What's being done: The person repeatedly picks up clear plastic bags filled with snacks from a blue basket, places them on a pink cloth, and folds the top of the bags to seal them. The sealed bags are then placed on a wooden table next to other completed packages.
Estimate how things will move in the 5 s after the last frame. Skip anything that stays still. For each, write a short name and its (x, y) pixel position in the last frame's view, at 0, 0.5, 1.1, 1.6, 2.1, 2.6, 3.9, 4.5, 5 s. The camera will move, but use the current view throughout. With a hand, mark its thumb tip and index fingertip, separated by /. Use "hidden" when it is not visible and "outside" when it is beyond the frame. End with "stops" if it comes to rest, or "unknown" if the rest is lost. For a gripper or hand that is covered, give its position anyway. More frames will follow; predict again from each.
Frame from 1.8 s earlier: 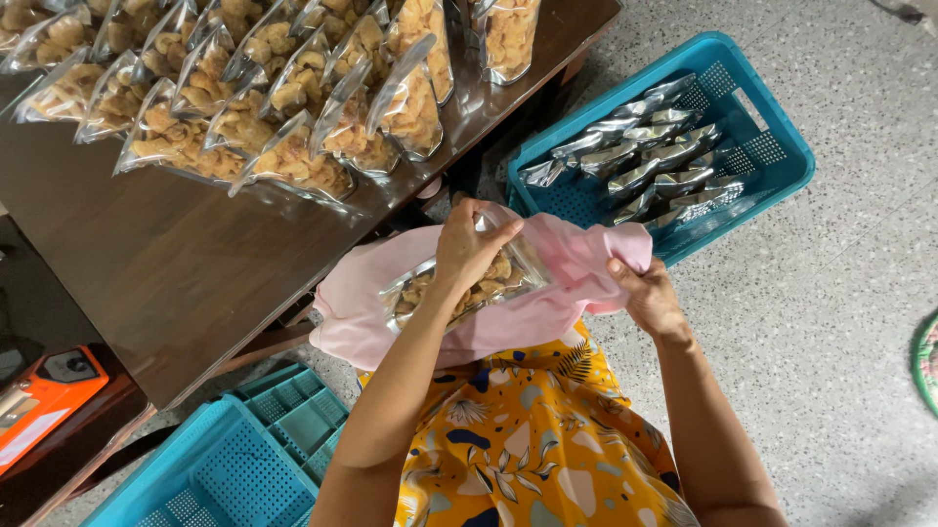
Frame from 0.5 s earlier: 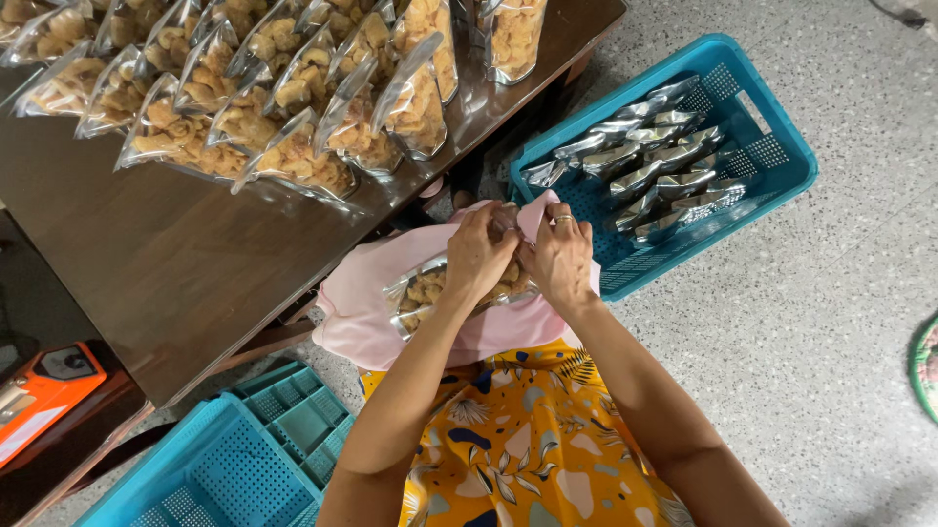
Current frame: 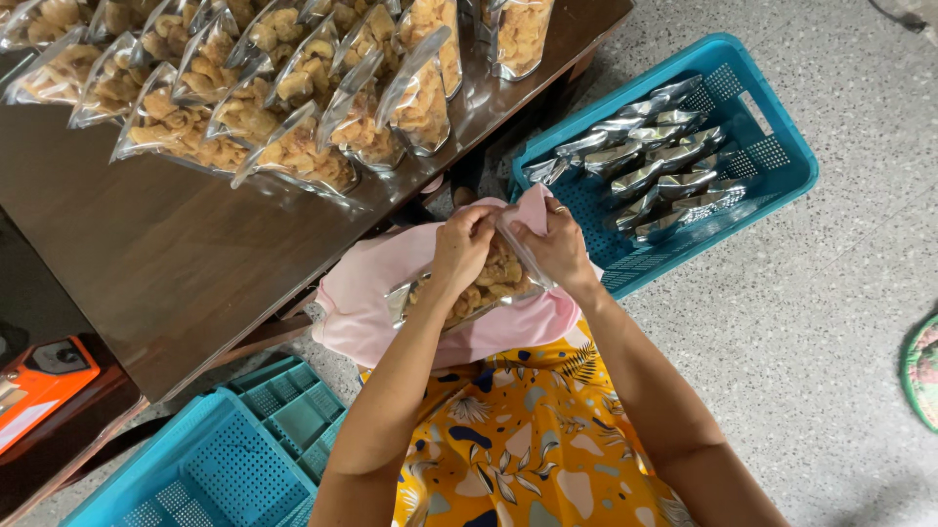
pink cloth: (454, 310) (454, 309) (459, 312) (467, 305) (467, 305) (467, 305) (467, 305) (467, 305) (459, 331)
clear foil-backed snack bag: (472, 278) (475, 277) (465, 280) (431, 305) (175, 231) (190, 173) stops
clear foil-backed snack bag: (548, 170) (548, 170) (548, 170) (548, 170) hidden hidden (587, 188) (506, 247) (474, 275)
left hand: (494, 218)/(497, 208) (497, 215)/(498, 212) (503, 215)/(500, 211) (448, 264)/(447, 256) (130, 240)/(128, 229) (164, 195)/(124, 172) (545, 215)/(536, 207) (463, 280)/(460, 247) (415, 296)/(423, 286)
right hand: (517, 225)/(519, 213) (508, 226)/(512, 223) (548, 285)/(561, 276) (509, 277)/(505, 235) (180, 197)/(177, 195) (328, 75)/(308, 57) (604, 186)/(601, 182) (512, 317)/(500, 306) (577, 244)/(573, 269)

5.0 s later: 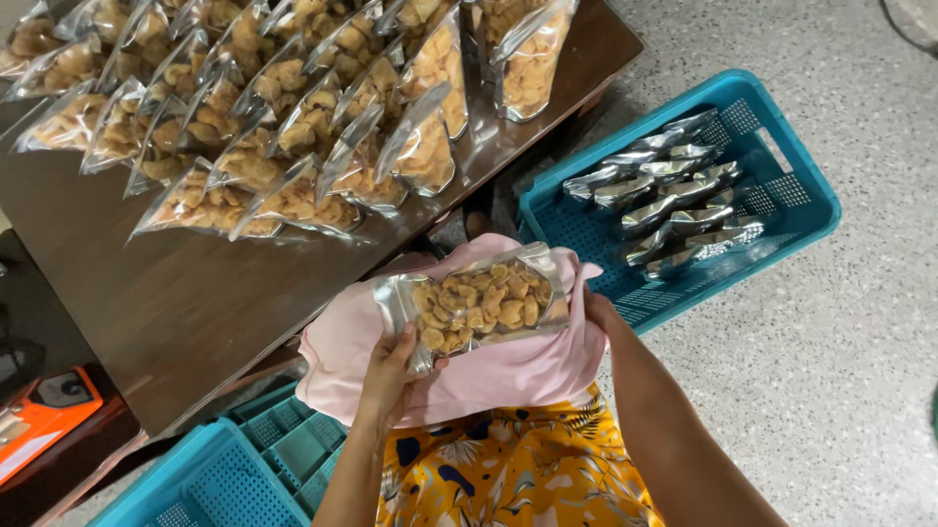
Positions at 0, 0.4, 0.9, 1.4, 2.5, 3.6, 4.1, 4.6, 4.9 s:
pink cloth: (462, 351) (501, 330) (483, 351) (462, 333) (467, 344) (470, 315) (469, 302) (507, 315) (467, 337)
clear foil-backed snack bag: (472, 303) (469, 297) (469, 299) (450, 309) (466, 293) (476, 329) (444, 350) (461, 329) (476, 311)
left hand: (412, 327)/(421, 315) (412, 328)/(413, 315) (410, 331)/(418, 319) (416, 337)/(421, 328) (415, 326)/(418, 326) (431, 368)/(428, 376) (426, 375)/(425, 379) (455, 323)/(472, 318) (516, 264)/(528, 239)
right hand: (577, 269)/(575, 292) (671, 256)/(662, 248) (642, 375)/(621, 367) (491, 269)/(490, 270) (570, 253)/(570, 239) (574, 259)/(572, 251) (446, 320)/(456, 295) (657, 274)/(625, 264) (539, 326)/(548, 318)

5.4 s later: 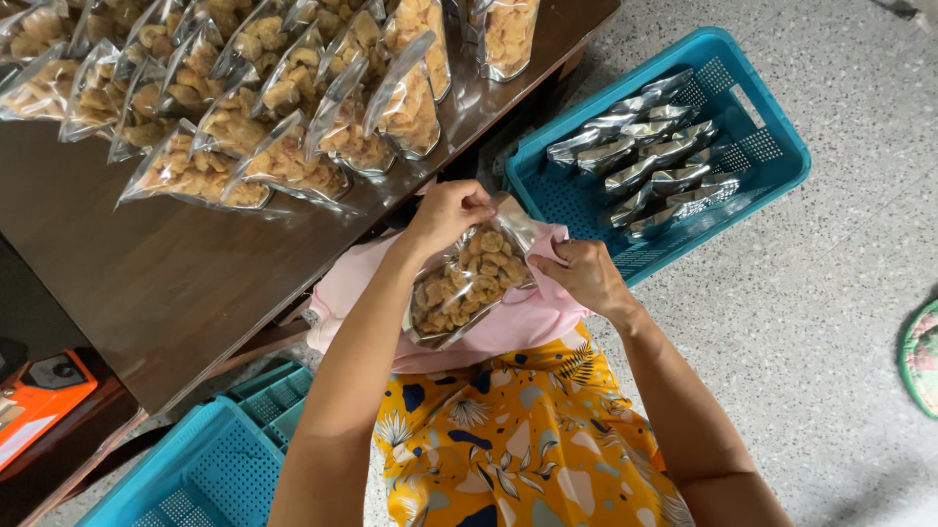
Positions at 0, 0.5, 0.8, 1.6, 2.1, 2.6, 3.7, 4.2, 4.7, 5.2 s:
clear foil-backed snack bag: (469, 278) (472, 283) (477, 279) (479, 279) (478, 277) (466, 283) (475, 284) (432, 307) (198, 265) (226, 211)
left hand: (493, 213)/(491, 206) (482, 210)/(485, 204) (489, 209)/(489, 204) (501, 211)/(487, 203) (521, 226)/(490, 202) (512, 231)/(495, 196) (512, 220)/(511, 217) (441, 270)/(442, 263) (136, 284)/(133, 265) (156, 251)/(108, 242)
right hand: (536, 262)/(563, 274) (490, 219)/(512, 218) (539, 271)/(561, 283) (596, 296)/(601, 300) (595, 262)/(590, 246) (519, 236)/(527, 225) (551, 288)/(576, 286) (512, 271)/(509, 233) (210, 217)/(211, 217) (436, 157)/(426, 141)

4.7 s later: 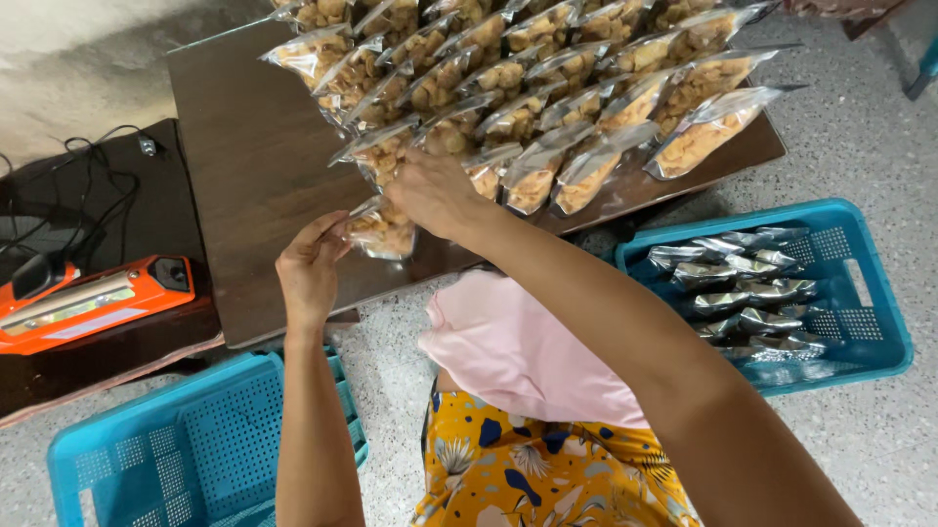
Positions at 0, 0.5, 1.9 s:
clear foil-backed snack bag: (380, 230) (420, 195) (420, 195)
left hand: (339, 228)/(343, 212) (355, 206)/(328, 186) (755, 380)/(752, 310)
right hand: (413, 196)/(411, 196) (621, 218)/(620, 202) (767, 349)/(765, 355)

